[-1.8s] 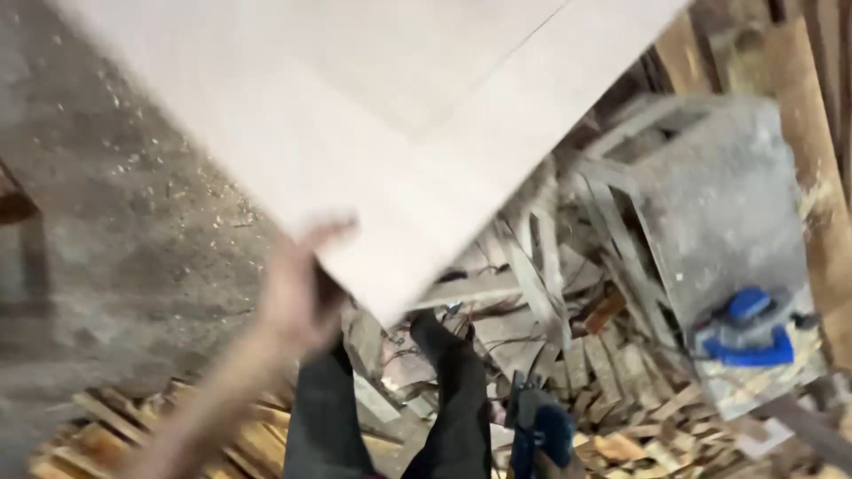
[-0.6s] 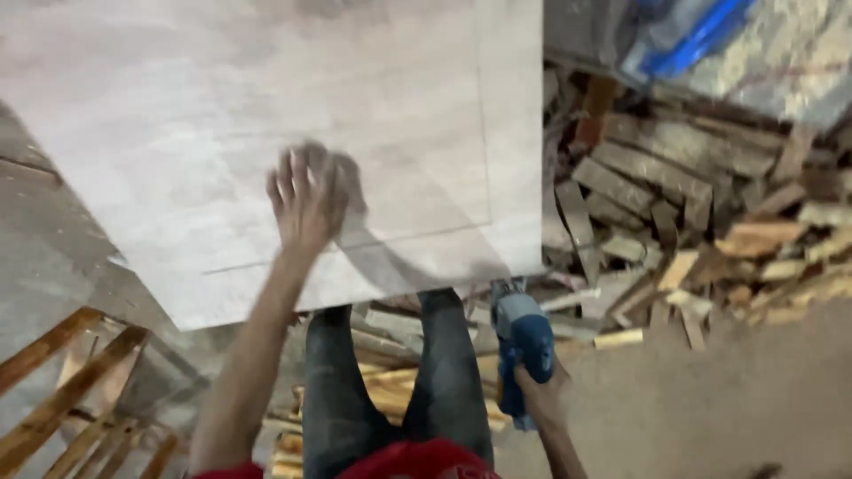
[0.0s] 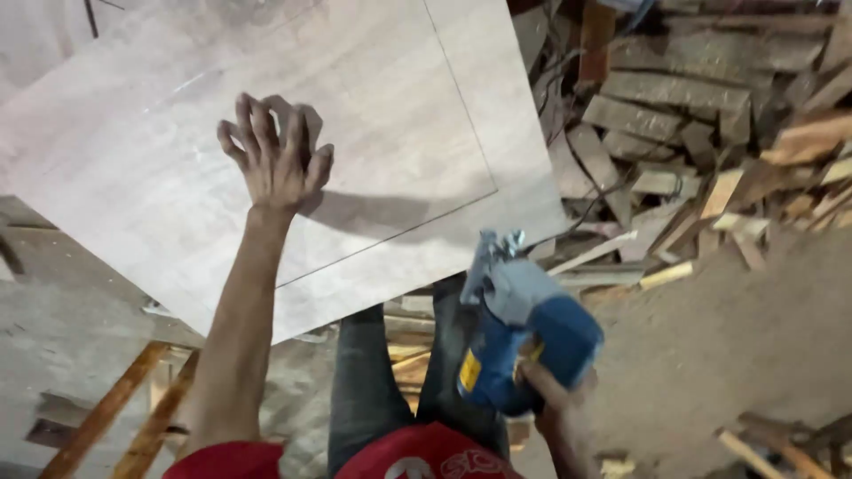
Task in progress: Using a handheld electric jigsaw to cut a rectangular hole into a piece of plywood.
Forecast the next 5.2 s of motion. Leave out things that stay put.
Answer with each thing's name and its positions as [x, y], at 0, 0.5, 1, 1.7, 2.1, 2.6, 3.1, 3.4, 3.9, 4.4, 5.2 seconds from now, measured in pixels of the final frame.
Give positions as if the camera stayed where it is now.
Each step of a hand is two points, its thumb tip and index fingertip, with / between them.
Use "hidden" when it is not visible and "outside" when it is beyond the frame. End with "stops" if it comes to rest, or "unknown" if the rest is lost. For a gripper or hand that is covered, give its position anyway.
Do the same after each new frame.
plywood sheet with marked rectangle: [300, 133] [291, 117] [307, 114] [311, 108] [317, 113] [324, 112] [261, 181] [240, 189] [140, 238] [149, 251] [167, 235]
blue electric jigsaw: [526, 326] [474, 284] [451, 285] [427, 272] [427, 286] [437, 296] [331, 343] [260, 374] [237, 361] [261, 337] [221, 353]
left hand: [318, 140]/[292, 106] [322, 138]/[291, 89] [318, 142]/[286, 96] [317, 138]/[287, 92] [319, 140]/[288, 95] [328, 140]/[303, 97] [242, 164]/[220, 143] [184, 323]/[175, 323] [190, 325]/[175, 324] [202, 320]/[194, 321] [240, 314]/[261, 315]
right hand: [527, 366]/[531, 346] [474, 306]/[490, 293] [456, 307]/[469, 294] [403, 293]/[431, 280] [390, 340]/[403, 309] [414, 345]/[420, 336] unknown

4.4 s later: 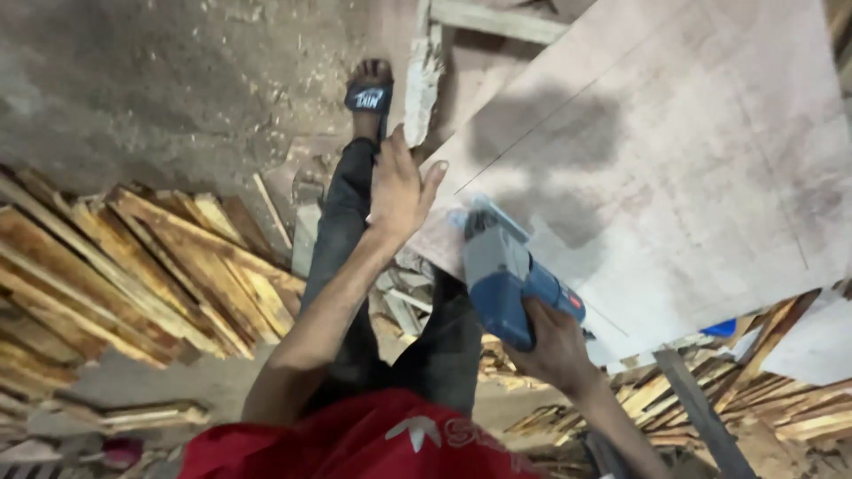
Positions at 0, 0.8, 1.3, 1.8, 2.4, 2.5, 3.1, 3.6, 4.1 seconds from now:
plywood sheet with marked rectangle: [652, 186] [627, 162] [629, 156] [625, 172] [643, 166] [652, 167] [647, 130] [629, 121] [617, 96]
blue electric jigsaw: [509, 277] [490, 259] [477, 251] [471, 253] [457, 269] [458, 269] [445, 263] [428, 252] [437, 244]
left hand: [441, 166]/[395, 126] [420, 175]/[402, 183] [425, 182]/[412, 190] [429, 177]/[410, 160] [427, 184]/[408, 186] [434, 191]/[415, 191] [418, 189]/[414, 188] stops
right hand: [509, 339]/[520, 304] [503, 315]/[509, 295] [491, 309]/[494, 287] [476, 308]/[481, 289] [443, 309]/[452, 306] [447, 311]/[452, 311] [429, 302]/[437, 288] [422, 292]/[441, 274] [436, 284]/[455, 265]

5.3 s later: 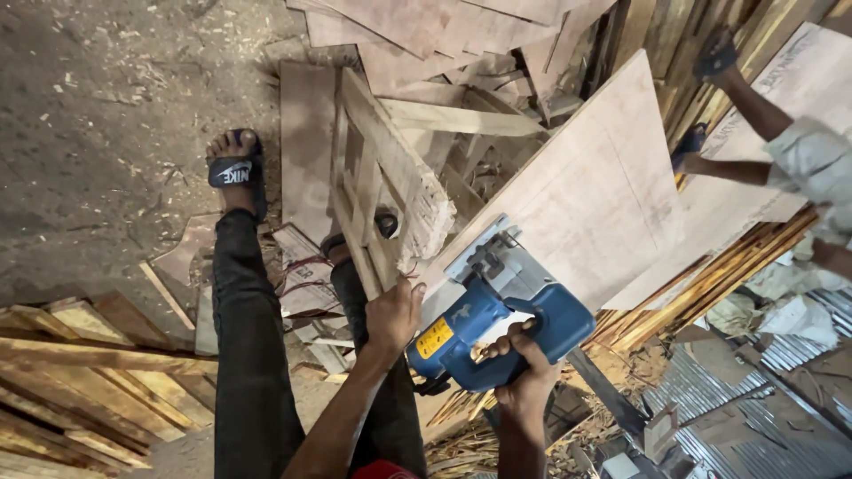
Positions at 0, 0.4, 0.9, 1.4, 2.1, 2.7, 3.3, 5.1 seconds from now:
plywood sheet with marked rectangle: [586, 206] [580, 207] [577, 206] [573, 211] [564, 216] [559, 218] [554, 222] [533, 237]
blue electric jigsaw: [503, 309] [516, 300] [535, 278] [551, 261] [574, 242] [597, 220] [616, 207] hidden
left hand: [422, 287]/[409, 285] [424, 288]/[410, 292] [425, 285]/[412, 292] [427, 286]/[414, 291] [427, 286]/[414, 293] [427, 286]/[416, 293] [429, 287]/[417, 294] [357, 307]/[338, 304]
right hand: [518, 337]/[528, 323] [534, 322]/[545, 309] [553, 299]/[565, 285] [576, 286]/[585, 272] [599, 261]/[608, 248] [626, 238]/[634, 225] [645, 225]/[650, 210] unknown

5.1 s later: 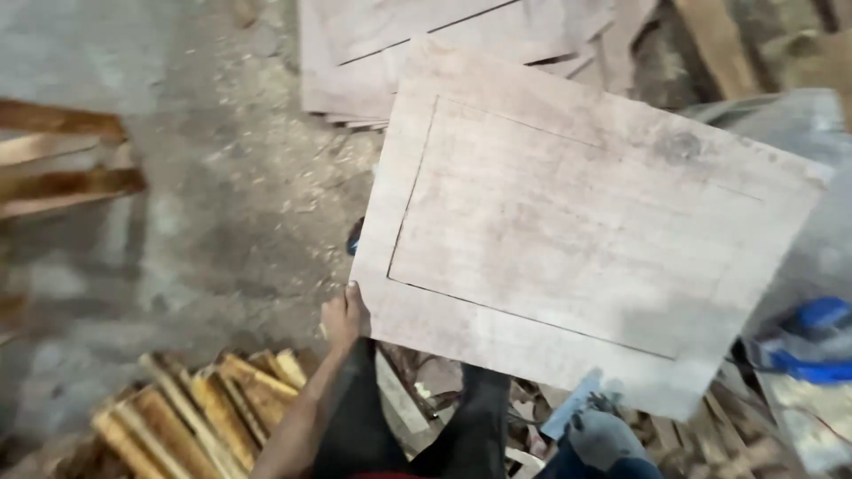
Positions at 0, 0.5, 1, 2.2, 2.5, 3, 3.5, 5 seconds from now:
plywood sheet with marked rectangle: [566, 226] [565, 224] [552, 222] [516, 212] [547, 219] [572, 219] [563, 210] [550, 214]
blue electric jigsaw: hidden hidden [486, 401] [555, 440] [661, 434] [662, 446] [668, 379] [677, 423]
left hand: [357, 289]/[355, 296] [386, 275]/[366, 261] [354, 226]/[358, 227] [469, 154]/[455, 111] [481, 146]/[468, 98] [499, 145]/[472, 106] [485, 141]/[458, 104] [480, 148]/[460, 113]

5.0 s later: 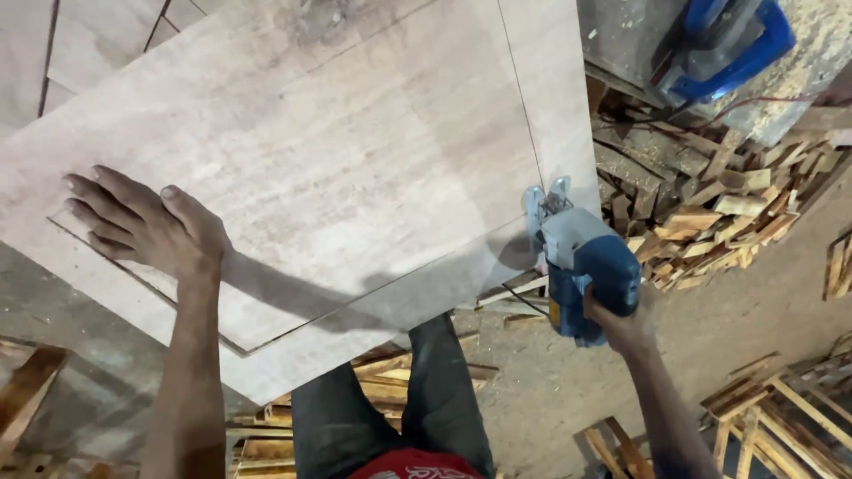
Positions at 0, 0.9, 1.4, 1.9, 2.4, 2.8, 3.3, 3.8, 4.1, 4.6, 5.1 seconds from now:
plywood sheet with marked rectangle: [326, 160] [327, 192] [317, 201] stops
blue electric jigsaw: [583, 263] [592, 249] [591, 236] [590, 215] [584, 194] [581, 180] [568, 152] [559, 121] [561, 99] [548, 53] [529, 10]
left hand: [165, 186]/[97, 170] [158, 187]/[97, 169] [157, 189]/[99, 173] [170, 192]/[106, 174] [174, 191]/[110, 173] [188, 191]/[120, 170] [201, 193]/[125, 172] [211, 194]/[133, 171] stops
right hand: [588, 299]/[590, 293] [601, 279]/[605, 262] [599, 268]/[602, 244] [598, 248]/[603, 226] [598, 229]/[601, 205] [590, 211]/[593, 185] [580, 184]/[580, 152] [572, 150]/[572, 121] [578, 124]/[577, 100] [566, 76]/[566, 44] [554, 36]/[550, 5]

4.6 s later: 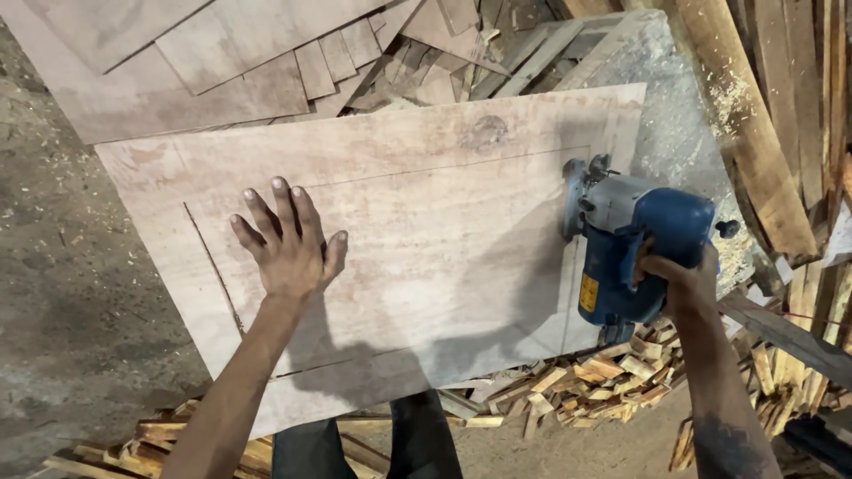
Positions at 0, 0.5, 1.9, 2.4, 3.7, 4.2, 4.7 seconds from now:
blue electric jigsaw: [636, 242] [641, 218] [655, 181] [643, 157] [612, 158] [588, 163] [567, 170]
left hand: [339, 230]/[295, 189] [339, 228]/[296, 188] [339, 229]/[292, 187] [337, 227]/[290, 184] [403, 265]/[377, 228] [396, 264]/[372, 227] [395, 264]/[372, 226]
right hand: [645, 261]/[650, 243] [653, 239]/[656, 222] [691, 217]/[690, 180] [711, 189]/[695, 164] [672, 187]/[657, 157] [648, 190]/[628, 161] [629, 201]/[607, 166]

